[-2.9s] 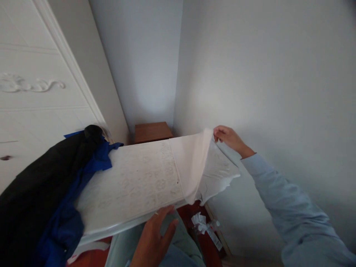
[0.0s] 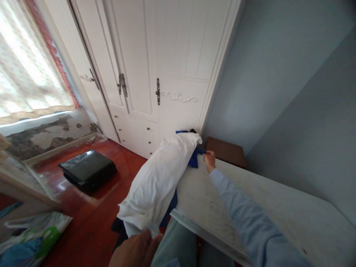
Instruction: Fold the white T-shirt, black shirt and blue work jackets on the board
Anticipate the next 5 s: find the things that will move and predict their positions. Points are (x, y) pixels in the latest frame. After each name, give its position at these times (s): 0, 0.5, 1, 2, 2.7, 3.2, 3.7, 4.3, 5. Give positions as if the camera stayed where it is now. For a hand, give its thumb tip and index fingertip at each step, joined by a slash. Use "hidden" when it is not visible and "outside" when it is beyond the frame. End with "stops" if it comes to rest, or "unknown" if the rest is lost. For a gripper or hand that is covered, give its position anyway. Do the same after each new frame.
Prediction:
left hand: (155, 237)/(148, 245) outside outside outside outside (221, 266)/outside (220, 266)/outside (218, 264)/outside (216, 260)/outside

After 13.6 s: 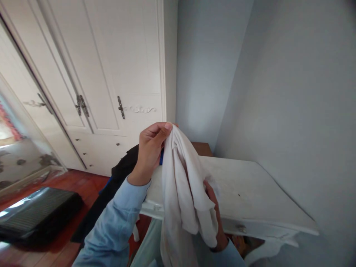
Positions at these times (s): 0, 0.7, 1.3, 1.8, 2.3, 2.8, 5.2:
white T-shirt with red leaf print: (184, 197) (192, 174) (193, 192) (195, 190) (198, 188) (195, 191) (197, 202)
left hand: (173, 125)/(174, 129) (167, 150)/(167, 157) (186, 154)/(190, 150) (180, 144)/(180, 148) unknown
right hand: (199, 198)/(201, 182) (220, 126)/(218, 127) (209, 159)/(205, 145) (241, 171)/(238, 173) (243, 150)/(244, 158) (236, 156)/(233, 158) unknown

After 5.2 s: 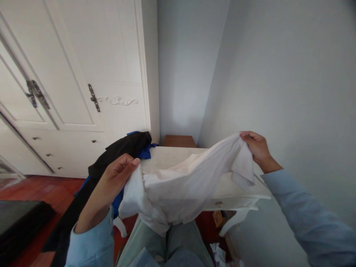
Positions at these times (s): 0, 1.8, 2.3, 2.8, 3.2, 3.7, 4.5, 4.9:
white T-shirt with red leaf print: (181, 187) (208, 189) (198, 194) (199, 197) (184, 185) stops
left hand: (140, 159)/(133, 169) (121, 154)/(122, 148) (99, 148)/(93, 146) (140, 145)/(140, 146) (164, 156)/(164, 153) (161, 161)/(159, 156) (175, 162)/(175, 155) (174, 163)/(174, 155)

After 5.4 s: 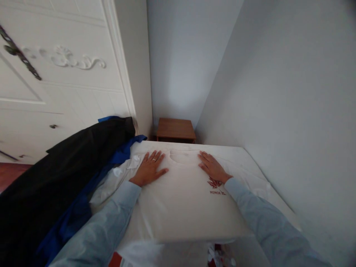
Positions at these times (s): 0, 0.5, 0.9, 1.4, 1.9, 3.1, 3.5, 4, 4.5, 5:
white T-shirt with red leaf print: (184, 208) (183, 207) (186, 203) (189, 202) (186, 208) (189, 222) (186, 219) (191, 224) (190, 221) (191, 231)
left hand: (167, 169)/(165, 155) (163, 168)/(166, 162) (173, 179)/(173, 165) (174, 171)/(174, 158) (123, 178)/(123, 168) (121, 160)/(115, 162) (113, 174)/(111, 172) (110, 149)/(112, 149) (118, 159)/(108, 153) (116, 196)/(113, 182)
right hand: (200, 165)/(197, 155) (235, 178)/(235, 167) (250, 181)/(246, 173) (248, 171)/(243, 164) (206, 177)/(203, 166) (192, 172)/(187, 162) (135, 172)/(130, 161) (124, 156)/(126, 155) (136, 171)/(137, 158) (133, 171)/(131, 162)

